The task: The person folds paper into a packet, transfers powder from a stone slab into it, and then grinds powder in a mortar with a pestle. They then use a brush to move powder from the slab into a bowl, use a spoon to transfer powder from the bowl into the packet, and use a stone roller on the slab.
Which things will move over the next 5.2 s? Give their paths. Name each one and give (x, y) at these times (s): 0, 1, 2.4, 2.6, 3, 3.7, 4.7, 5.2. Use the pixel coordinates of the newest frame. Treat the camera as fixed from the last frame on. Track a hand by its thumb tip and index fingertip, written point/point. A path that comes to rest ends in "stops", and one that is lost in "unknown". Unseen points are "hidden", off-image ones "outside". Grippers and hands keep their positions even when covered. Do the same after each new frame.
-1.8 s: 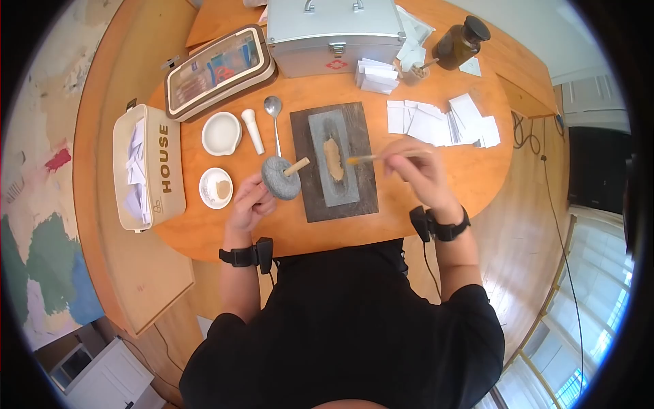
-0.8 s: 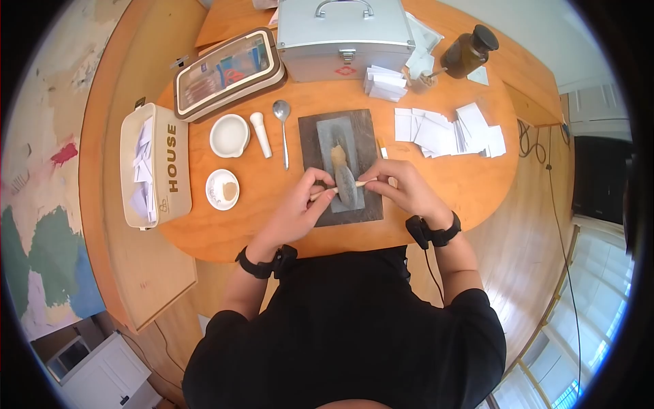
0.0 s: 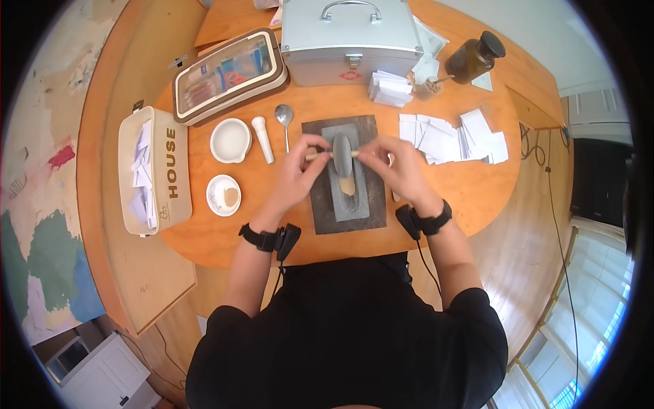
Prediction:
stone roller wheel with wooden axle: (342, 155) (344, 159) (348, 194) (346, 174) (349, 194) (344, 171) (350, 190) (351, 190)
left hand: (327, 157)/(328, 154) (330, 161)/(327, 163) (325, 189)/(314, 193) (324, 171)/(313, 174) (327, 189)/(316, 191) (325, 171)/(315, 174) (333, 192)/(322, 193) (336, 188)/(325, 189)
right hand: (363, 159)/(366, 159) (365, 160)/(371, 164) (363, 183)/(373, 187) (361, 165)/(371, 170) (366, 187)/(375, 191) (362, 164)/(371, 169) (367, 180)/(375, 181) (369, 178)/(377, 180)

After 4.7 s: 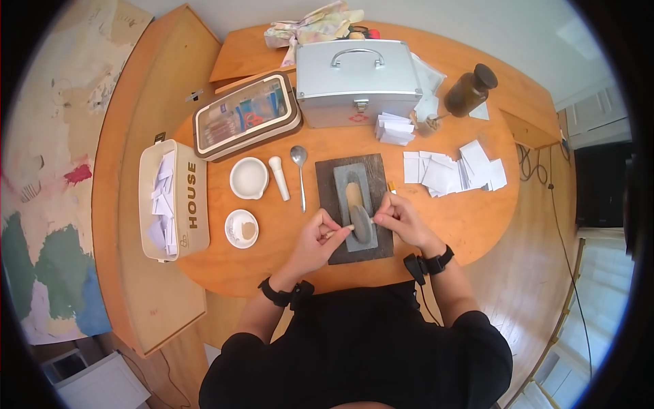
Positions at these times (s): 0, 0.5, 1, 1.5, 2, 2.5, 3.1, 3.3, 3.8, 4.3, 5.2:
stone roller wheel with wooden axle: (361, 224) (361, 224) (356, 207) (351, 189) (355, 187) (357, 205) (355, 195) (356, 202) (353, 189) (352, 186) (358, 224)
left hand: (345, 227)/(335, 228) (348, 223)/(338, 224) (338, 203)/(331, 204) (335, 190)/(328, 193) (341, 187)/(333, 189) (345, 205)/(337, 210) (341, 197)/(335, 199) (341, 201)/(335, 204) (341, 194)/(334, 194) (338, 190)/(332, 190) (343, 227)/(341, 225)
right hand: (375, 214)/(382, 215) (377, 212)/(384, 214) (370, 203)/(379, 207) (368, 185)/(374, 190) (372, 182)/(377, 188) (373, 194)/(379, 198) (373, 192)/(378, 196) (374, 196)/(379, 199) (372, 191)/(373, 190) (368, 191)/(370, 186) (373, 219)/(374, 216)

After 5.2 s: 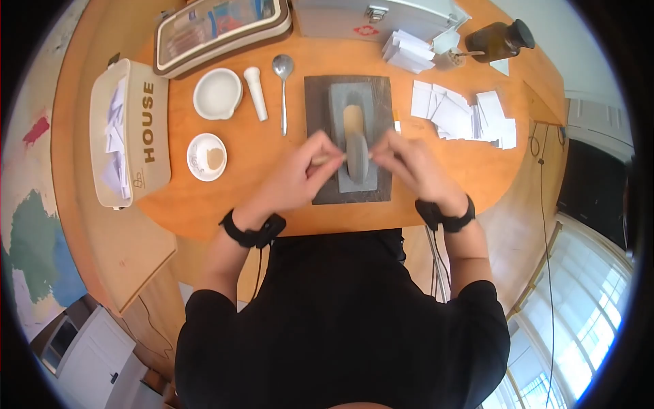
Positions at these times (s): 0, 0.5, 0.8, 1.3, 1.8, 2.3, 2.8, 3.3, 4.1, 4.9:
stone roller wheel with wooden axle: (358, 157) (358, 159) (357, 135) (356, 123) (357, 118) (359, 118) (359, 122) (354, 118) (359, 164) (355, 118)
left hand: (337, 159)/(334, 157) (337, 168)/(334, 161) (337, 143)/(334, 138) (337, 129)/(333, 125) (338, 124)/(334, 121) (340, 126)/(335, 121) (338, 133)/(333, 130) (335, 125)/(333, 123) (338, 161)/(335, 158) (331, 129)/(327, 125)
right hand: (379, 155)/(380, 151) (376, 156)/(377, 151) (373, 141)/(375, 134) (374, 129)/(375, 126) (375, 123)/(376, 123) (374, 119)/(375, 120) (377, 127)/(376, 125) (378, 126)/(379, 125) (383, 159)/(385, 158) (374, 126)/(376, 125)

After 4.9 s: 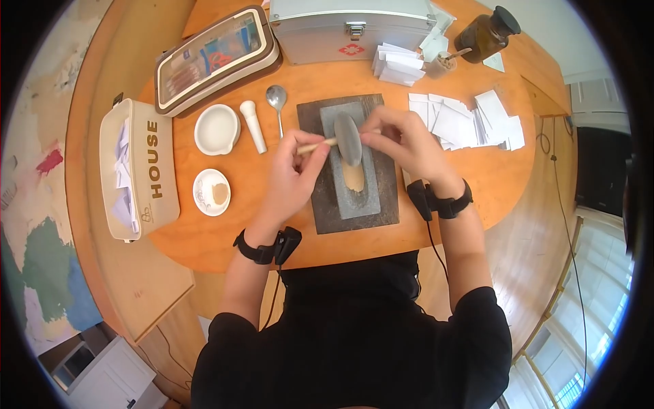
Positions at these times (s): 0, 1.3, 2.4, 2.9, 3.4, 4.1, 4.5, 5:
stone roller wheel with wooden axle: (347, 139) (356, 181) (350, 173) (347, 179) (344, 183) (346, 188) stops
small wooden-handled brush: (406, 176) (406, 176) (399, 162) (428, 162) (436, 153) (375, 130) (390, 136) (399, 130)
left hand: (325, 154)/(321, 150) (337, 181)/(332, 179) (331, 185)/(330, 185) (330, 189)/(330, 188) (327, 195)/(330, 192) stops
right hand: (367, 145)/(369, 143) (381, 172)/(384, 174) (406, 179)/(417, 178) (423, 189)/(419, 176) (464, 145)/(449, 144) (385, 110)/(381, 121) (396, 107)/(392, 119) (415, 113)/(401, 121)

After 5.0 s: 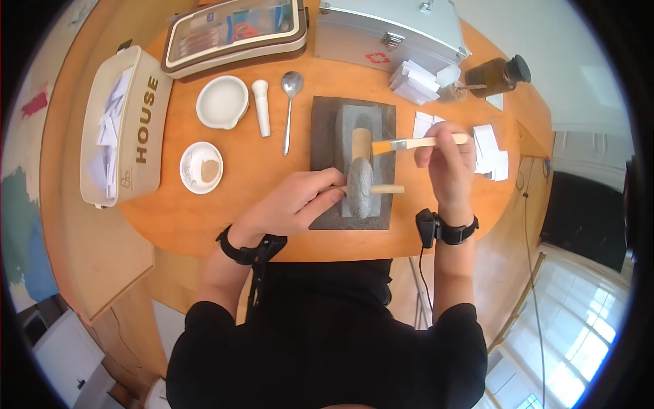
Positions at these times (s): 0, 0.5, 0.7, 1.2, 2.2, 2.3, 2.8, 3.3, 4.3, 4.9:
stone roller wheel with wooden axle: (360, 188) (361, 163) (366, 147) (350, 149) (343, 158) (331, 158) (297, 173) (269, 162) (459, 227) (434, 181)
small wooden-handled brush: (419, 143) (417, 166) (421, 175) (420, 179) (424, 153) (434, 151) (405, 162) (417, 175) (437, 202) (431, 167)
left hand: (338, 193)/(340, 191) (324, 166)/(344, 157) (328, 153)/(341, 156) (315, 155)/(336, 147) (310, 163)/(334, 148) (301, 164)/(324, 146) (270, 182)/(290, 173) (257, 175)/(267, 184) (408, 238)/(407, 233) (312, 179)/(308, 184)
right hand: (439, 132)/(424, 135) (433, 165)/(416, 158) (445, 179)/(430, 171) (443, 184)/(428, 179) (443, 165)/(432, 155) (447, 167)/(441, 154) (411, 184)/(412, 166) (414, 184)/(416, 170) (444, 232)/(447, 222) (432, 186)/(430, 181)

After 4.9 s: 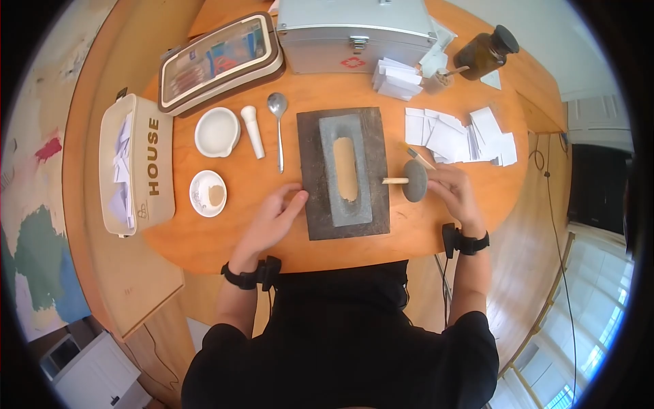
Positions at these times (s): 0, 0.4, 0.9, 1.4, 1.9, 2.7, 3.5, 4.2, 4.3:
stone roller wheel with wooden axle: (414, 181) (397, 163) (388, 139) (391, 152) stops
small wooden-handled brush: (426, 164) (408, 147) (398, 124) (411, 122) (421, 125) (362, 127) (334, 138) (319, 139) (319, 128)
grooved stone slab on dark base: (344, 172) (343, 167) (332, 146) stops
small patterned bowl of powder: (207, 193) (207, 193) (207, 193) (207, 193) (207, 193) (208, 193) (256, 198) (266, 194) (266, 194)
left hand: (303, 194)/(302, 198) (306, 183)/(302, 196) (295, 162)/(288, 176) (273, 176)/(273, 186) (230, 184)/(239, 217) (200, 208)/(194, 204) (240, 213)/(232, 200) (244, 209)/(238, 199) (237, 207)/(232, 201)
right hand: (427, 184)/(426, 179) (410, 165)/(406, 160) (400, 147)/(398, 141) (417, 144)/(409, 134) (429, 156)/(421, 143) (382, 141)/(380, 135) (346, 146)/(335, 133) (335, 153)/(321, 142) (336, 148)/(320, 136)

